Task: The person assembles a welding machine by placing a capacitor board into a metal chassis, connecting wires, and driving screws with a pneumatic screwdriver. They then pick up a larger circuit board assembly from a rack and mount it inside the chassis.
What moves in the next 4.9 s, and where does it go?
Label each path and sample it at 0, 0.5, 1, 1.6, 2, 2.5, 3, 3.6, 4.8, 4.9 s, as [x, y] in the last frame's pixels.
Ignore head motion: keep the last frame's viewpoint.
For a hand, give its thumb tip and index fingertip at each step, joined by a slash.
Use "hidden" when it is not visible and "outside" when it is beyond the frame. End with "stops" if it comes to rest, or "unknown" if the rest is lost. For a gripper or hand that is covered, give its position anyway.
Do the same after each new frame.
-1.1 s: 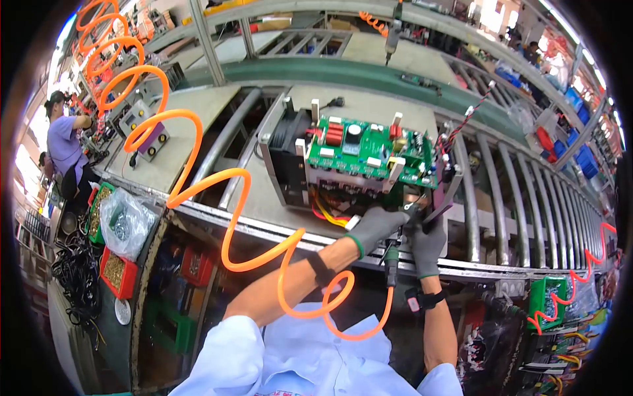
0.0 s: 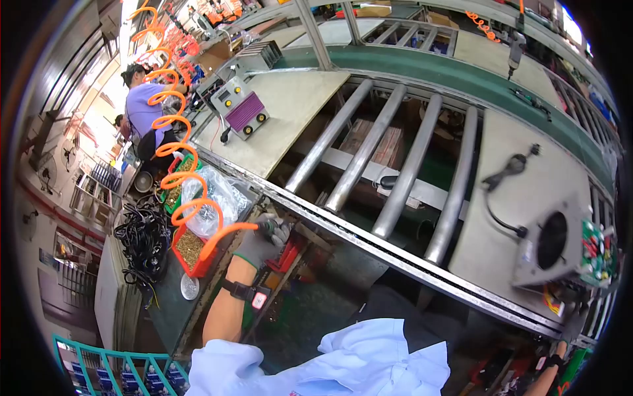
pneumatic screwdriver with orange coiled hose: [276, 229] [267, 203] stops
welding machine with green circuit board: [566, 249] [595, 282] [595, 282] [595, 282] [595, 282] [595, 282] [595, 282] [595, 282] hidden hidden
beige pallet board: [524, 213] [576, 219] [576, 219] [576, 219] [576, 219] [576, 219] [576, 219] [576, 219] [576, 219] hidden
beige pallet board: [272, 114] [272, 114] [282, 113] [310, 122] [371, 151] [462, 182] stops
open metal chassis with fan and purple panel: [233, 104] [233, 104] [245, 100] [274, 103] [339, 117] [427, 164] [468, 186] [470, 182] [495, 225] [490, 223]
left hand: [271, 214]/[283, 221] [257, 197]/[266, 197] [290, 148]/[275, 144] [338, 163]/[310, 160] [440, 227]/[411, 200] [420, 218]/[405, 201] [405, 176]/[396, 159] [407, 167]/[406, 161] [425, 193]/[412, 193] [408, 178]/[402, 177]
right hand: [578, 307]/[587, 300] [558, 340]/[570, 336] [529, 291]/[529, 290] [518, 265]/[526, 271] [511, 323]/[531, 315] [497, 255]/[509, 248] [477, 255]/[489, 249] [506, 140]/[501, 139] [524, 245]/[537, 241] [523, 246]/[537, 241]

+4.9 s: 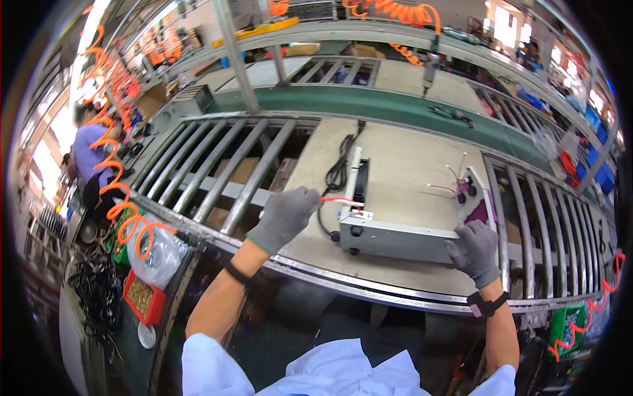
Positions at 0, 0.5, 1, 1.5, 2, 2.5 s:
open metal chassis with fan and purple panel: [405, 230] [400, 232] [387, 229] [370, 231] [374, 232] [378, 232]
left hand: [321, 205]/[315, 205] [291, 241]/[274, 212] [146, 301]/[142, 294] [145, 297]/[143, 296] [137, 293]/[136, 295] [182, 294]/[182, 294]
right hand: [446, 242]/[460, 234] [447, 238]/[456, 228] [439, 238]/[447, 227] [420, 235]/[428, 225] stops

